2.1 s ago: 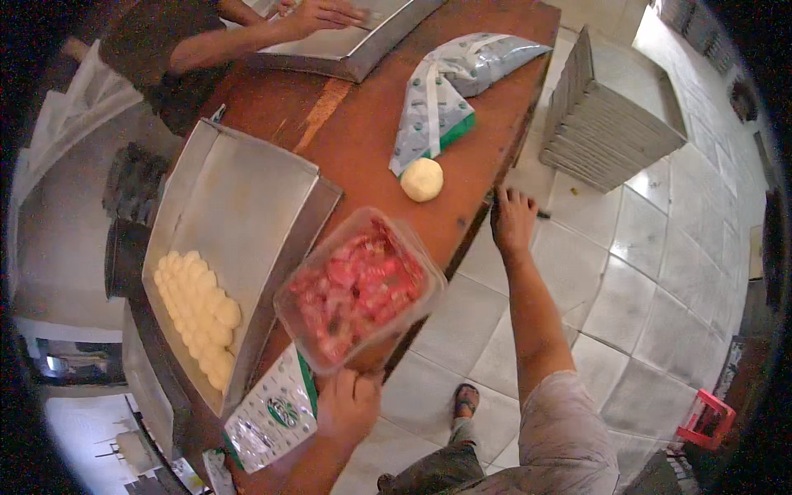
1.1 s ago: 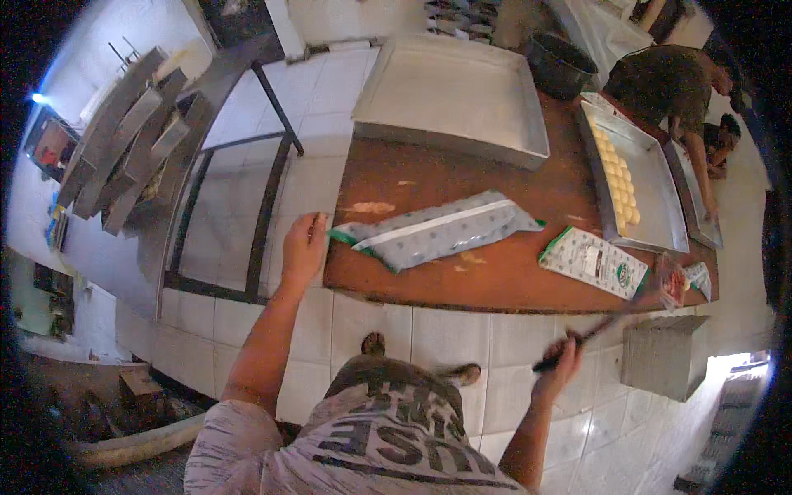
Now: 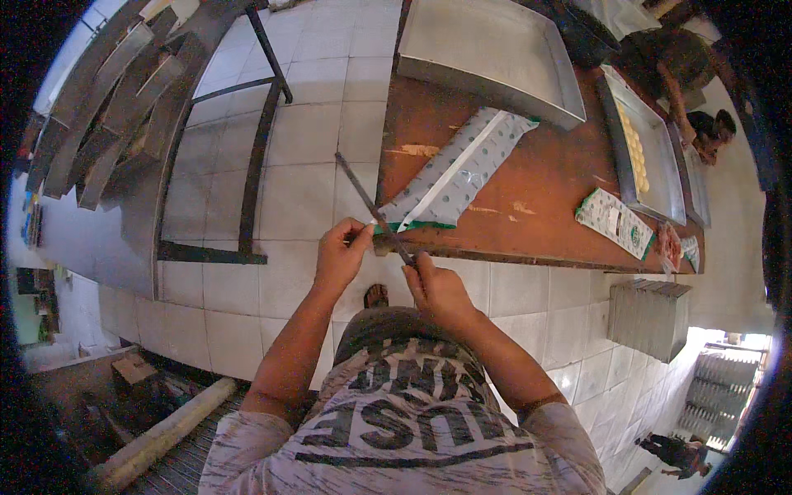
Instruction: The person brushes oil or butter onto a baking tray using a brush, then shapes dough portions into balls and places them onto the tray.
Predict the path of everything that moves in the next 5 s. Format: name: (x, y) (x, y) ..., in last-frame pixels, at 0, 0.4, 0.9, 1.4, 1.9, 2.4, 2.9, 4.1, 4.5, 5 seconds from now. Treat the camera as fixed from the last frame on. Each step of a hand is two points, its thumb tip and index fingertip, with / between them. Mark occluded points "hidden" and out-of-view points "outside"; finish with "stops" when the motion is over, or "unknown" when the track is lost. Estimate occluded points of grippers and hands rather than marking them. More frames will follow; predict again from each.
long knife with black handle: (377, 215) (376, 225) (396, 248) (415, 214) (371, 226) (388, 222) (438, 216) (385, 225) (393, 205) (429, 277)
left hand: (371, 230)/(366, 235) (368, 238)/(364, 243) (369, 241)/(364, 245) (373, 233)/(369, 236) (376, 240)/(379, 242) (378, 243)/(378, 239) (381, 224)/(379, 227) (376, 251)/(374, 248) (368, 240)/(369, 241) (377, 232)/(377, 235)
right hand: (405, 272)/(419, 269) (403, 274)/(417, 271) (409, 279)/(418, 269) (431, 273)/(433, 269) (395, 272)/(401, 272) (412, 265)/(421, 263) (444, 266)/(446, 254) (414, 272)/(424, 266) (417, 263)/(428, 254) (428, 294)/(439, 282)

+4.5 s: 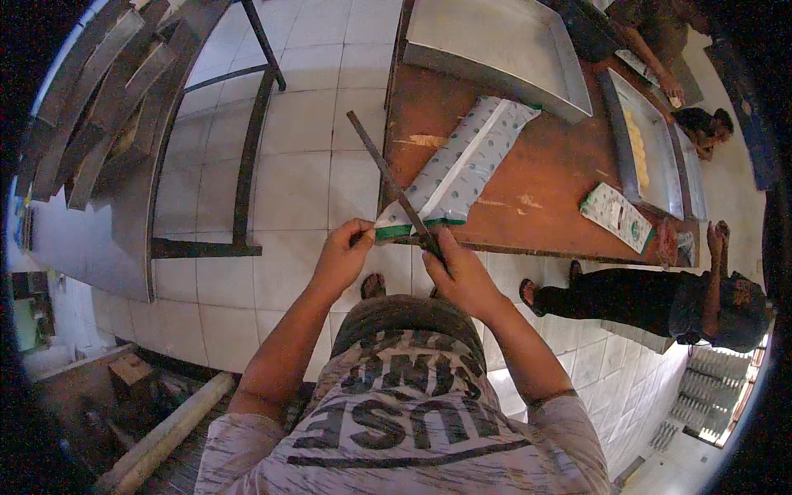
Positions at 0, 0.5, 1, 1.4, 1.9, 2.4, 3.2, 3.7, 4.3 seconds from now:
long knife with black handle: (400, 196) (437, 270) (397, 239) (396, 242) (393, 250) (388, 253) (514, 269) hidden hidden
filled grey and green piping bag: (464, 163) (462, 166) (462, 165) (463, 166) (460, 172) (455, 174) (418, 171) (414, 161) (482, 180)
left hand: (372, 232)/(373, 232) (382, 223)/(381, 226) (377, 223)/(378, 226) (377, 227)/(373, 227) (378, 247)/(372, 248) (374, 255)/(370, 254) (285, 224)/(272, 208) (460, 233)/(448, 173) (506, 164)/(513, 136)
right hand: (425, 255)/(435, 245) (436, 287)/(447, 274) (436, 305)/(438, 273) (439, 319)/(441, 280) (441, 320)/(444, 292) (427, 314)/(429, 291) (493, 286)/(490, 275) (509, 264)/(503, 261) (526, 192)/(525, 144)

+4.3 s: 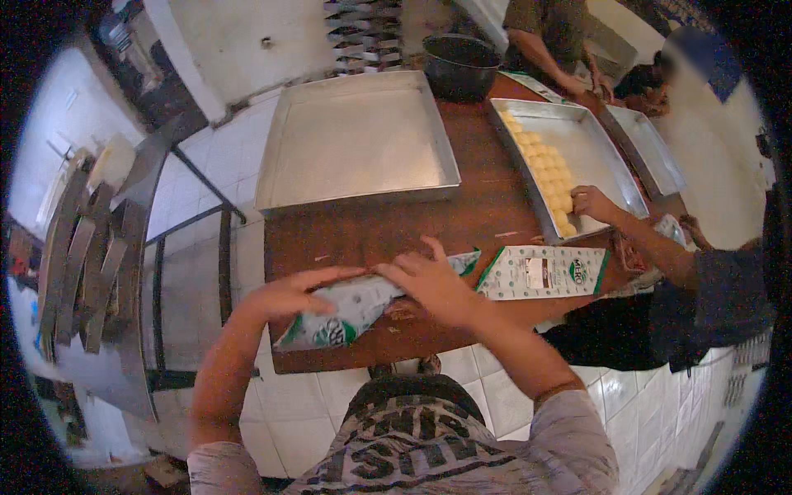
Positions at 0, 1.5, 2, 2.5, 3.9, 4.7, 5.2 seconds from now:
filled grey and green piping bag: (371, 299) (416, 281) stops
black plastic bucket: (460, 66) (460, 64) (468, 51) (452, 77) (473, 69) (466, 70) (466, 70)
pastry brush with red-brown handle: hidden hidden (468, 55) (442, 90) (351, 102) (298, 114) (344, 107)
left hand: (336, 307)/(352, 268) (292, 316)/(271, 309) (332, 130)/(330, 116) (477, 95)/(472, 98) (331, 74)/(325, 75) (276, 272)/(249, 255) (287, 274)/(265, 246)
right hand: (395, 309)/(377, 265) (492, 69)/(492, 79) (494, 83)/(501, 70) (503, 120)/(504, 101) (500, 65)/(509, 61) (299, 115)/(304, 115) (351, 115)/(354, 118)

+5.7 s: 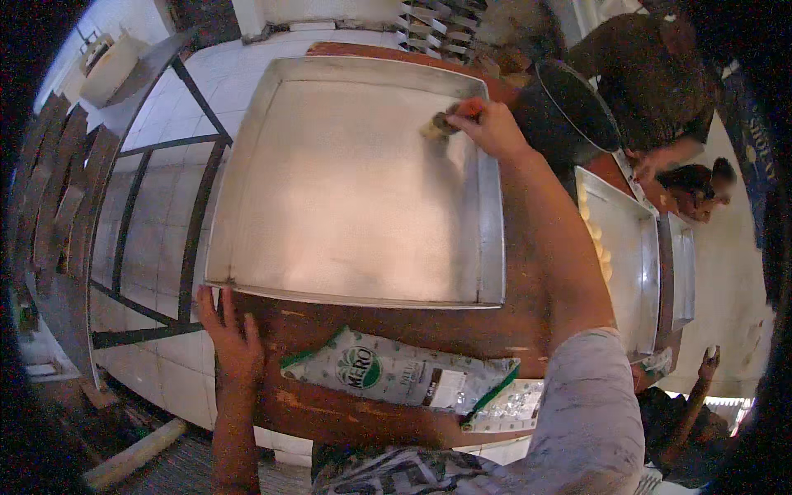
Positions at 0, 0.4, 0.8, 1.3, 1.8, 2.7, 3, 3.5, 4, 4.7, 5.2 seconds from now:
filled grey and green piping bag: (398, 374) (398, 374) (398, 374) (398, 374) (398, 374) (385, 375) (367, 380) stops
pastry brush with red-brown handle: (450, 119) (580, 137) (558, 110) (564, 118) stops
pale dough ball: hidden hidden hidden hidden hidden (560, 344) (560, 344) (575, 349) (489, 447) (394, 446) (310, 455)
left hand: (243, 319)/(222, 288) (232, 319)/(213, 294) (230, 314)/(209, 291) (231, 314)/(209, 288) (230, 306)/(219, 286) (329, 382)/(333, 353) (463, 385)/(470, 377) (577, 347)/(583, 334) (496, 446)/(493, 417) (402, 453)/(397, 441) (319, 461)/(318, 442)
right hand: (447, 135)/(449, 131) (566, 144)/(558, 139) (550, 113)/(549, 112) (580, 143)/(575, 127) (415, 329)/(418, 300) (396, 441)/(402, 420) (436, 435)/(446, 424) (442, 428)/(453, 414) (606, 386)/(612, 380) (640, 378)/(642, 373) (453, 293)/(451, 273)

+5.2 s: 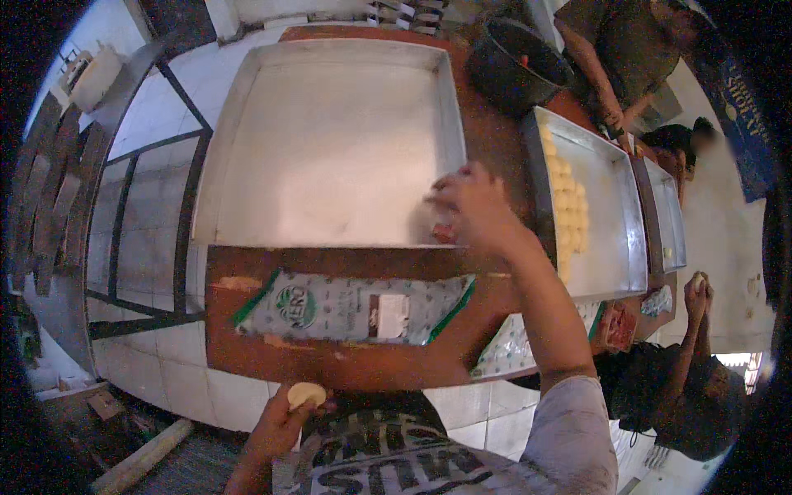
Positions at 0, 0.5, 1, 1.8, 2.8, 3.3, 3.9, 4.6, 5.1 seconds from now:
filled grey and green piping bag: (353, 309) (351, 301) (336, 316) (340, 307) (349, 316) stops
pale dough ball: (306, 396) (217, 372) (279, 369) (238, 311) (320, 362) (347, 375) (299, 401) (235, 325) (259, 211)
left hand: (315, 403)/(314, 383) (225, 371)/(215, 352) (261, 362)/(273, 347) (253, 329)/(240, 298) (307, 328)/(336, 326) (335, 344)/(367, 338) (248, 329)/(329, 305) (257, 307)/(232, 283) (250, 225)/(252, 190)
right hand: (439, 209)/(436, 192) (357, 332)/(327, 289) (299, 358)/(292, 323) (307, 308)/(298, 275) (355, 383)/(341, 374) (377, 378)/(378, 362) (316, 409)/(314, 401) (231, 350)/(193, 321) (275, 206)/(274, 177)

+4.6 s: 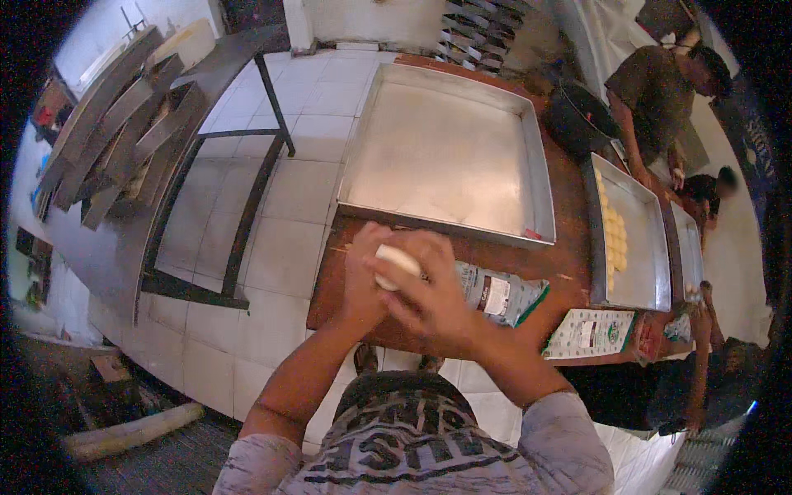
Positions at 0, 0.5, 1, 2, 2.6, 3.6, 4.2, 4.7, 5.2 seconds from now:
filled grey and green piping bag: (473, 287) (473, 287) (477, 293) (462, 285) (457, 284) (484, 295) stops
pale dough ball: (395, 266) (393, 195) stops
pale dough ball: hidden hidden (617, 295) (398, 302) (325, 299) (375, 300) (455, 319) (482, 322) (452, 321)
left hand: (407, 260)/(392, 235) (386, 203)/(388, 177) (566, 230)/(569, 221) (401, 303)/(400, 286) (327, 301)/(329, 289) (367, 331)/(352, 273) (438, 293)/(446, 296) (466, 292)/(470, 301) (382, 251)/(461, 239)
right hand: (390, 285)/(380, 245) (442, 184)/(441, 164) (483, 338)/(487, 307) (494, 312)/(495, 298) (405, 288)/(404, 255) (388, 316)/(377, 269) (461, 313)/(459, 299) (482, 309)/(479, 287) (458, 321)/(458, 315)

